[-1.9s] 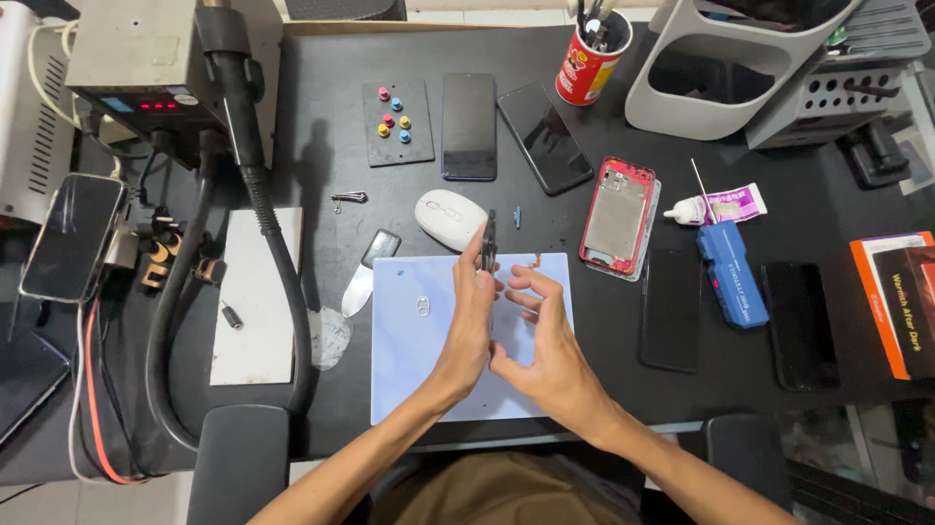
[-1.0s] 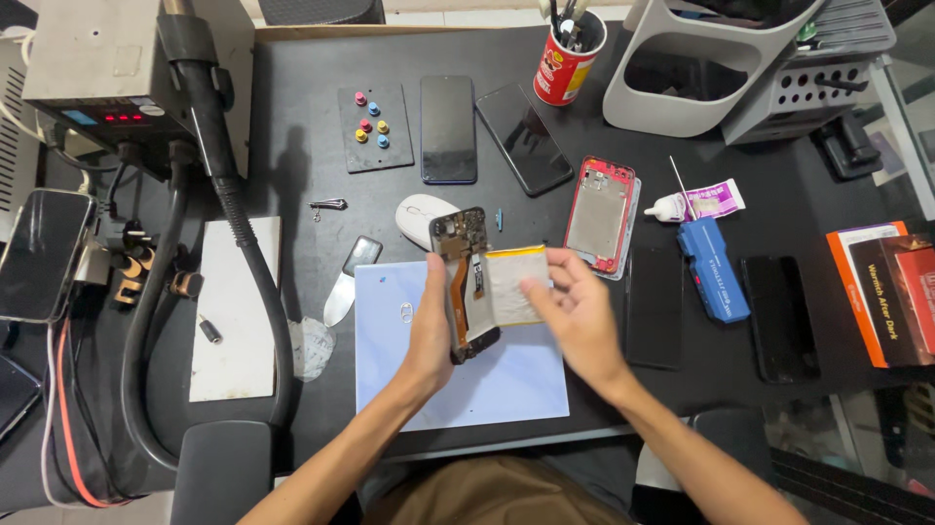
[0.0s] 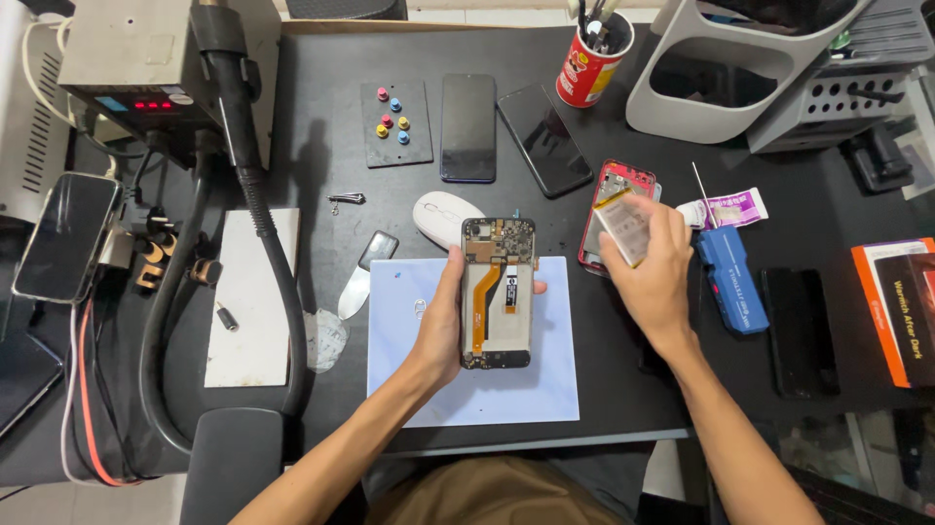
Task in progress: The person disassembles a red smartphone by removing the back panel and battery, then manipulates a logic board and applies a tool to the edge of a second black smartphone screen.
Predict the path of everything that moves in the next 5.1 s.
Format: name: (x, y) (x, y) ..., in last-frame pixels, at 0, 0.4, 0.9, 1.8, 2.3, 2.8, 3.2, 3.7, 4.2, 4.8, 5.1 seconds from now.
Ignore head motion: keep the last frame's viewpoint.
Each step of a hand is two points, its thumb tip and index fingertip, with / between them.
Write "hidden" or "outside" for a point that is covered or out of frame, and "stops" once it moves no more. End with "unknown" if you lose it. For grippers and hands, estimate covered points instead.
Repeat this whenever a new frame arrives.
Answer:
phone screen assembly with orange flex cable: (497, 293) (502, 298) (513, 313) (508, 316) (506, 326) (506, 325) (506, 329) (498, 328) (502, 328) (486, 340) (486, 340)
phone logic board: (498, 241) (504, 247) (520, 262) (523, 268) (529, 282) (527, 279) (534, 285) (525, 276) (566, 244) (532, 275) (536, 295)
left hand: (457, 248)/(524, 255) (465, 255)/(529, 265) (486, 273)/(532, 288) (491, 271)/(537, 291) (504, 277)/(539, 302) (500, 273)/(536, 300) (506, 276)/(539, 310) (491, 268)/(525, 296) (516, 306)/(493, 288) (520, 302)/(495, 278) (521, 302)/(510, 301)
right hand: (605, 239)/(629, 201) (589, 241)/(615, 207) (529, 297)/(535, 281) (554, 274)/(562, 262) (550, 290)/(557, 277) (547, 288)/(555, 272) (556, 294)/(562, 280) (554, 294)/(563, 280) (590, 255)/(608, 246) (557, 278)/(571, 259) (570, 312)/(584, 279)

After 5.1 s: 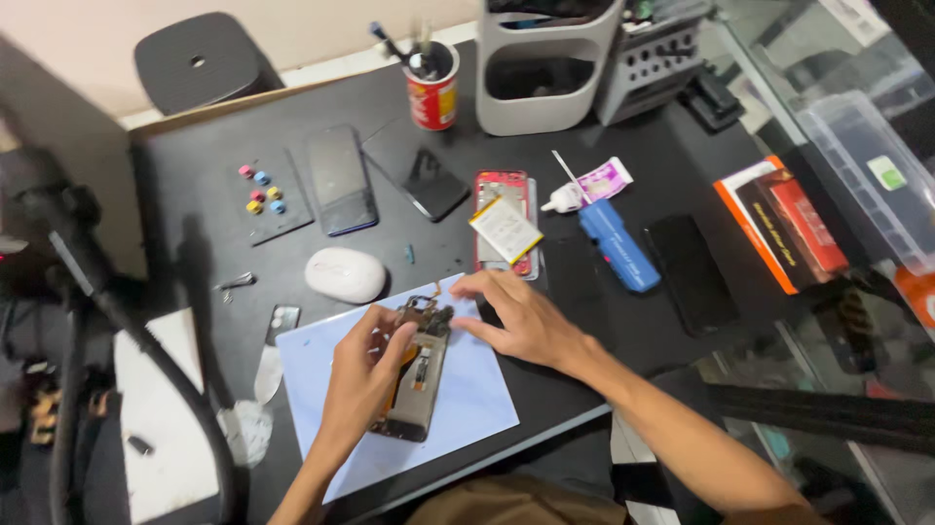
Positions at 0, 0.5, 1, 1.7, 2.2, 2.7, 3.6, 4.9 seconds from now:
phone logic board: (424, 315) (512, 308) (575, 310) (240, 233) (107, 322) (127, 283) (139, 306) (122, 288)
glossy black phone: (691, 274) (691, 274) (717, 250) (457, 260) (151, 211) (119, 219) (62, 215) hidden
black smartphone: (416, 168) (416, 168) (416, 168) (416, 168) (416, 168) (416, 168) (404, 167) (180, 218)
left hand: (410, 327)/(401, 329) (493, 321)/(483, 317) (554, 317)/(547, 317) (208, 263)/(211, 264) (75, 319)/(77, 331) (111, 290)/(113, 307) (118, 306)/(117, 321) (104, 291)/(107, 308)
right hand: (459, 321)/(459, 286) (668, 308)/(707, 257) (702, 292)/(742, 249) (486, 242)/(444, 229) (187, 207)/(190, 174) (183, 216)/(177, 182) (395, 166)/(412, 132) (184, 197)/(201, 179)

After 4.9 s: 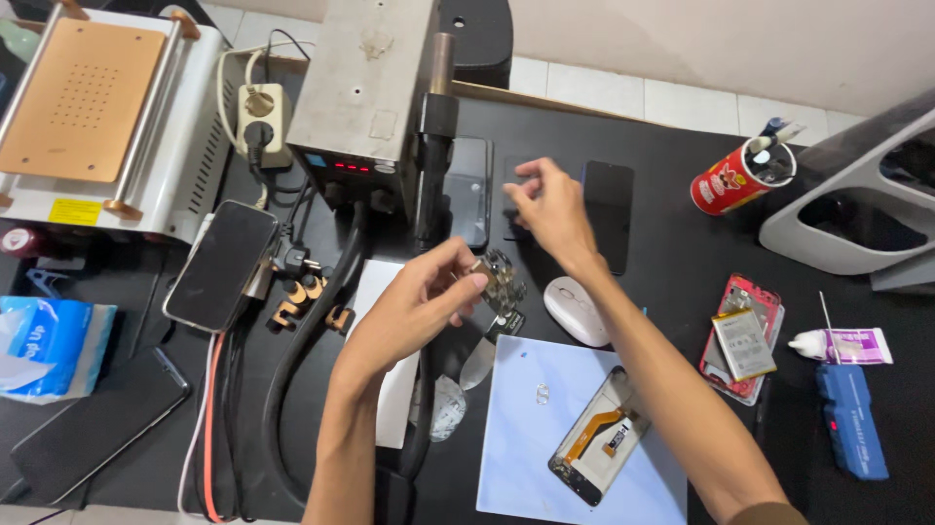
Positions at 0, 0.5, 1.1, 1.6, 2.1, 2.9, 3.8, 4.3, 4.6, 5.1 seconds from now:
phone logic board: (497, 280) (499, 289) (479, 287) (495, 285) (529, 303) (622, 371) (414, 192) (396, 182) (424, 192) (583, 295)
dark phone with blue edges: (608, 214) (606, 213) (542, 186) (464, 183) (449, 186) (449, 186) (449, 186) hidden hidden hidden
thin black phone screen: (789, 446) (789, 446) (789, 446) (789, 446) (797, 447) (812, 450) (528, 252) (452, 177) (457, 190) (457, 190)
blue electric glue remover tool: (852, 420) (852, 420) (852, 420) (852, 420) (852, 420) (852, 420) (852, 420) (852, 420) (852, 420) (877, 411)
left hand: (485, 277)/(472, 287) (487, 285)/(472, 295) (466, 282)/(453, 293) (482, 285)/(464, 296) (510, 299)/(500, 304) (612, 368)/(610, 366) (386, 215)/(401, 215) (366, 204)/(375, 208) (391, 210)/(394, 212) (563, 297)/(562, 295)
right hand: (509, 189)/(522, 177) (573, 250)/(649, 191) (567, 186)/(563, 190) (471, 183)/(478, 185) (561, 266)/(573, 221) (787, 471)/(883, 450) (556, 255)/(546, 235) (457, 177)/(457, 167) (478, 205)/(495, 163) (850, 406)/outside

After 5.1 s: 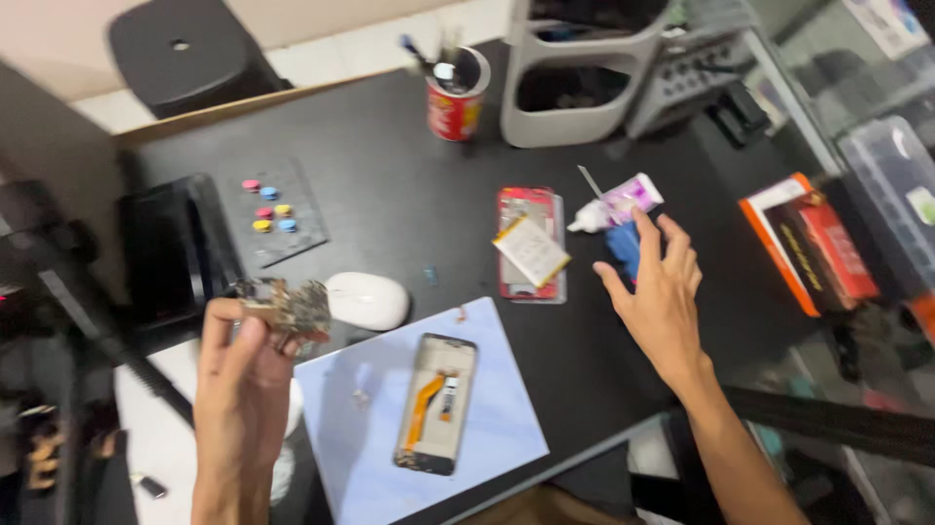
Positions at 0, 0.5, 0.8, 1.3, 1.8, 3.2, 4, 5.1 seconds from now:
silver battery with yellow edges: (530, 251) (530, 251) (530, 251) (530, 251) (527, 263) (705, 227) stops
phone logic board: (285, 306) (422, 345) (457, 351) (473, 337) (519, 222) (670, 223) (691, 204) (331, 372)
blue electric glue remover tool: (631, 255) (760, 289) (819, 290) (819, 290) (819, 290) (819, 290) (780, 277) (671, 269)
purple and white glue tube: (619, 203) (619, 203) (619, 203) (656, 194) (710, 194) (762, 315) (778, 323) (597, 255)
red phone back cover: (529, 244) (529, 244) (529, 244) (529, 244) (527, 246) (698, 222) stops
left hand: (257, 321)/(260, 319) (394, 354)/(395, 350) (430, 361)/(430, 351) (447, 345)/(450, 344) (493, 231)/(498, 235) (649, 232)/(650, 240) (665, 218)/(664, 221) (314, 399)/(316, 396)
right hand: (601, 265)/(640, 207) (727, 302)/(762, 261) (697, 284)/(737, 236) (625, 207)/(628, 176) (532, 256)/(552, 208) (736, 327)/(780, 305) (739, 306)/(777, 307) (561, 305)/(580, 254)

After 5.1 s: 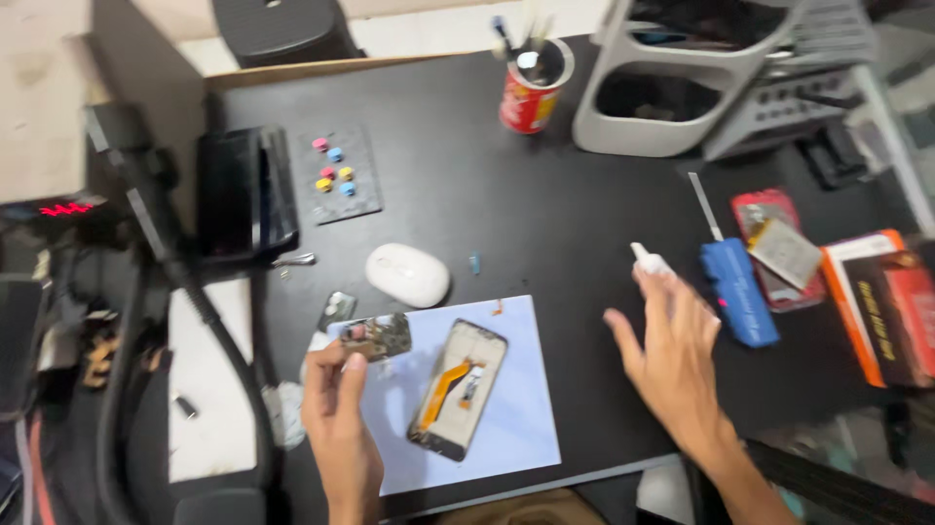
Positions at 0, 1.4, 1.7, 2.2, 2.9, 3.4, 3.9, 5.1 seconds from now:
phone logic board: (375, 337) (377, 366) (433, 385) (443, 378) (514, 372) (588, 356) (623, 387) (597, 395)
purple and white glue tube: (660, 274) (670, 307) stops
left hand: (355, 358)/(358, 356) (365, 385)/(371, 377) (416, 394)/(415, 400) (451, 400)/(451, 391) (509, 391)/(506, 366) (569, 376)/(556, 380) (592, 387)/(585, 382) (584, 384)/(580, 378)
right hand: (612, 318)/(643, 269) (485, 390)/(491, 336) (467, 393)/(467, 353) (465, 380)/(465, 364) (528, 366)/(528, 351) (741, 270)/(758, 266) (797, 225)/(803, 222) (606, 391)/(618, 375)

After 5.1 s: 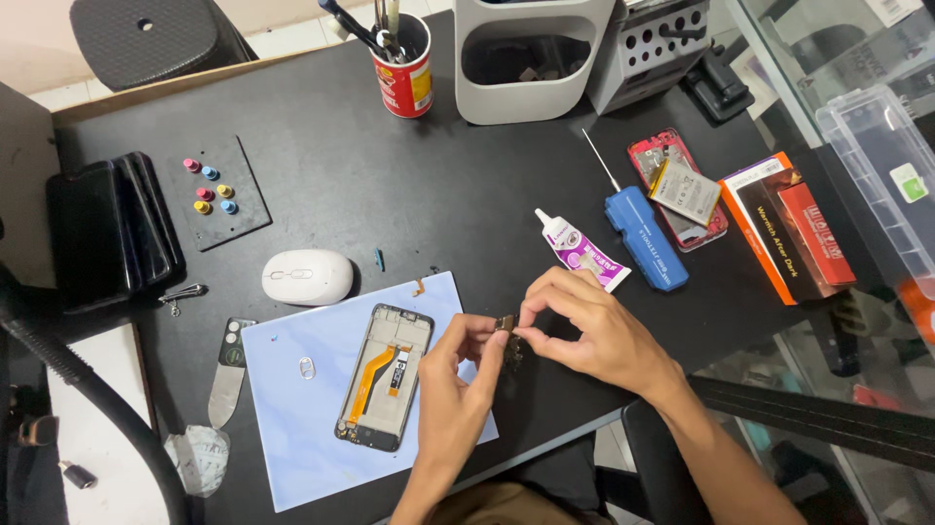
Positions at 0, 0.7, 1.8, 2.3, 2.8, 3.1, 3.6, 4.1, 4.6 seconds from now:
phone screen assembly with orange flex cable: (384, 376) (384, 376) (384, 376) (384, 376) (384, 376) (384, 376) (377, 356) (382, 375) (381, 360)
phone logic board: (508, 343) (470, 338) (502, 315) (641, 191) (653, 182) stops
left hand: (503, 337)/(500, 333) (450, 334)/(444, 330) (473, 330)/(474, 317) (485, 343)/(496, 332) (372, 346)/(382, 332) (362, 357)/(349, 346) (417, 377)/(356, 329) (391, 378)/(370, 327) (350, 381)/(342, 345)
right hand: (522, 339)/(530, 321) (666, 118)/(677, 122) (527, 334)/(524, 291) (657, 210)/(669, 189) (693, 183)/(711, 169) (613, 209)/(627, 218) (419, 337)/(420, 326) (433, 340)/(430, 295) (403, 407)/(389, 311)

